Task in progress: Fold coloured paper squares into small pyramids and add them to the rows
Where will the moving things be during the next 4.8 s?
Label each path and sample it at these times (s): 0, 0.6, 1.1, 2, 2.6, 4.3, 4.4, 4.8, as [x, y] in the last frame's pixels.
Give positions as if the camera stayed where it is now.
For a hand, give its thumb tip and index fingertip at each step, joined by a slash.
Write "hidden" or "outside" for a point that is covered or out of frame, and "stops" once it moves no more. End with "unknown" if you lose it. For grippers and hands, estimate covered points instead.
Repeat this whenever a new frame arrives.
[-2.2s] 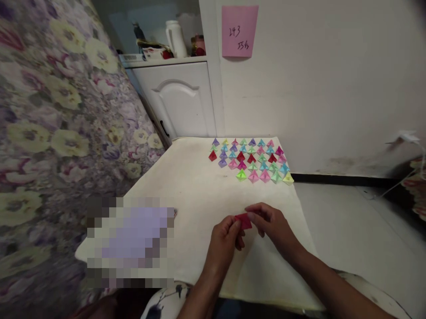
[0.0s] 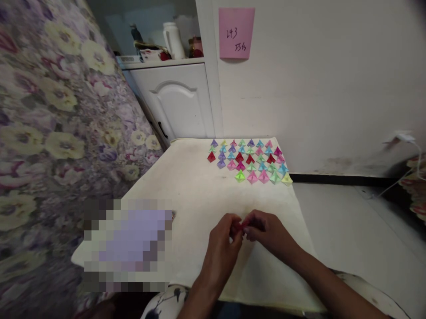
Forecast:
left hand: [243, 231]/[244, 225] [242, 227]/[245, 226] [238, 222]/[243, 222] [240, 224]/[235, 223] [242, 227]/[238, 228] unknown
right hand: [246, 229]/[244, 228] [247, 224]/[246, 221] [248, 223]/[248, 222] [248, 228]/[241, 224] [249, 225]/[242, 223] [256, 225]/[248, 221] [257, 228]/[248, 223] [258, 229]/[248, 224]

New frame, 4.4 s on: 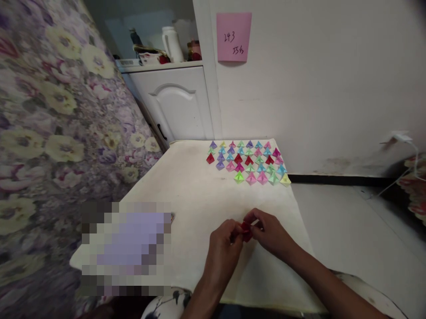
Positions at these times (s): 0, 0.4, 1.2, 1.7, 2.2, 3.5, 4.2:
left hand: [243, 237]/[248, 236] [242, 236]/[246, 237] [243, 235]/[245, 236] [241, 234]/[248, 236] [234, 231]/[239, 230] [233, 235]/[237, 239] [234, 234]/[238, 239]
right hand: [256, 229]/[247, 225] [257, 231]/[247, 225] [253, 233]/[248, 236] [252, 234]/[248, 237] [254, 232]/[253, 235] [241, 235]/[242, 240] [243, 236]/[240, 240]

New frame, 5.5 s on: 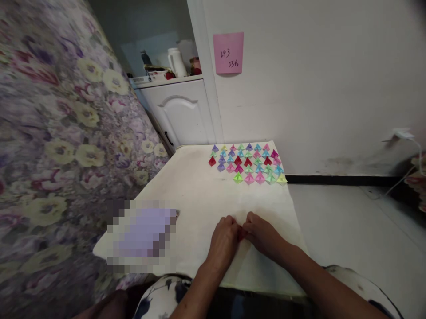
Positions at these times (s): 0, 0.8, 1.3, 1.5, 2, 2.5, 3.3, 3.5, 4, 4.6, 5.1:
left hand: [239, 232]/[240, 239] [241, 232]/[243, 238] [233, 216]/[237, 216] [242, 227]/[244, 224] [235, 221]/[237, 217] [238, 221]/[240, 218] [240, 225]/[248, 231] [239, 225]/[247, 231] [239, 227]/[248, 226] [237, 233]/[242, 235] [237, 235]/[242, 236]
right hand: [246, 233]/[246, 239] [247, 231]/[247, 237] [249, 227]/[244, 234] [248, 230]/[242, 239] [244, 229]/[238, 218] [246, 225]/[238, 213] [248, 224]/[246, 223] [248, 224]/[246, 225] [249, 226]/[245, 224] [248, 232]/[245, 229] [250, 234]/[246, 231]

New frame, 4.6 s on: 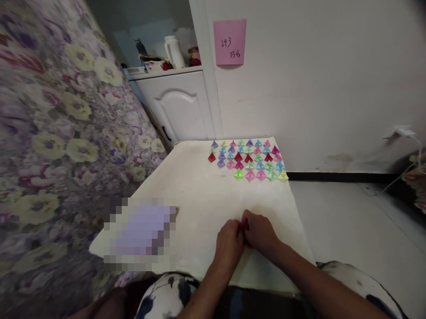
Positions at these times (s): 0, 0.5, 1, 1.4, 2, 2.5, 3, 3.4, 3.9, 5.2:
left hand: [238, 230]/[243, 232] [238, 232]/[243, 233] [239, 233]/[243, 235] [238, 233]/[243, 237] [238, 231]/[244, 237] [239, 230]/[244, 235] [234, 229]/[240, 230] [239, 233]/[245, 234] [240, 233]/[246, 230] [239, 213]/[248, 215]
right hand: [249, 229]/[246, 227] [251, 232]/[247, 229] [251, 232]/[248, 233] [249, 230]/[248, 232] [248, 229]/[248, 232] [249, 231]/[247, 230] [254, 231]/[251, 230] [253, 233]/[249, 233] [254, 235]/[248, 233] [250, 217]/[249, 217]

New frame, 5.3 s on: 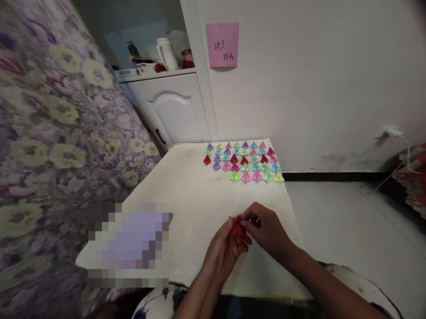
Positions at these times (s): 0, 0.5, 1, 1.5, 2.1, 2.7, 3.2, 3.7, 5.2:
red origami paper piece: [238, 230] [236, 229] [232, 229] [235, 229] [237, 229] [240, 231] [243, 228] [252, 231] [252, 231]
left hand: [233, 218]/[244, 219] [231, 216]/[242, 216] [227, 216]/[239, 215] [230, 216]/[240, 221] [233, 217]/[242, 222] [238, 217]/[246, 230] [236, 217]/[249, 229] [238, 221]/[243, 224] [245, 229]/[246, 224]
right hand: [246, 222]/[245, 222] [247, 220]/[247, 221] [246, 222]/[243, 225] [244, 222]/[240, 225] [245, 224]/[240, 223] [248, 225]/[240, 223] [256, 225]/[249, 221] [266, 224]/[254, 218] [264, 227]/[254, 228]

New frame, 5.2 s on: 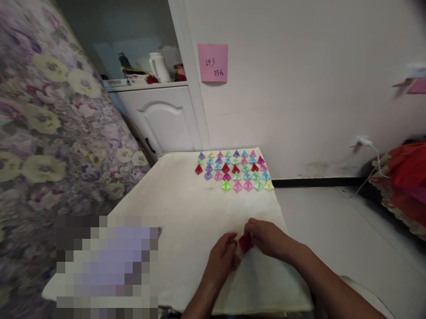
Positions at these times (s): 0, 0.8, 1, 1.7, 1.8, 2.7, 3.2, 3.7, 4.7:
red origami paper piece: [245, 243] [259, 209] [269, 198] [270, 196] [269, 196] [271, 197] [271, 197] [270, 196] [271, 201]
left hand: [238, 241]/[239, 236] [235, 241]/[236, 235] [235, 243]/[236, 237] [238, 247]/[241, 243] [238, 248]/[241, 243] [239, 247]/[241, 245] [239, 248]/[241, 244] [239, 249]/[242, 245] [224, 247]/[228, 242]
right hand: [257, 237]/[247, 239] [265, 213]/[265, 217] [275, 203]/[275, 206] [275, 199]/[274, 202] [275, 199]/[274, 202] [279, 205]/[278, 198] [275, 203]/[275, 199] [275, 202]/[274, 200] [252, 225]/[247, 221]

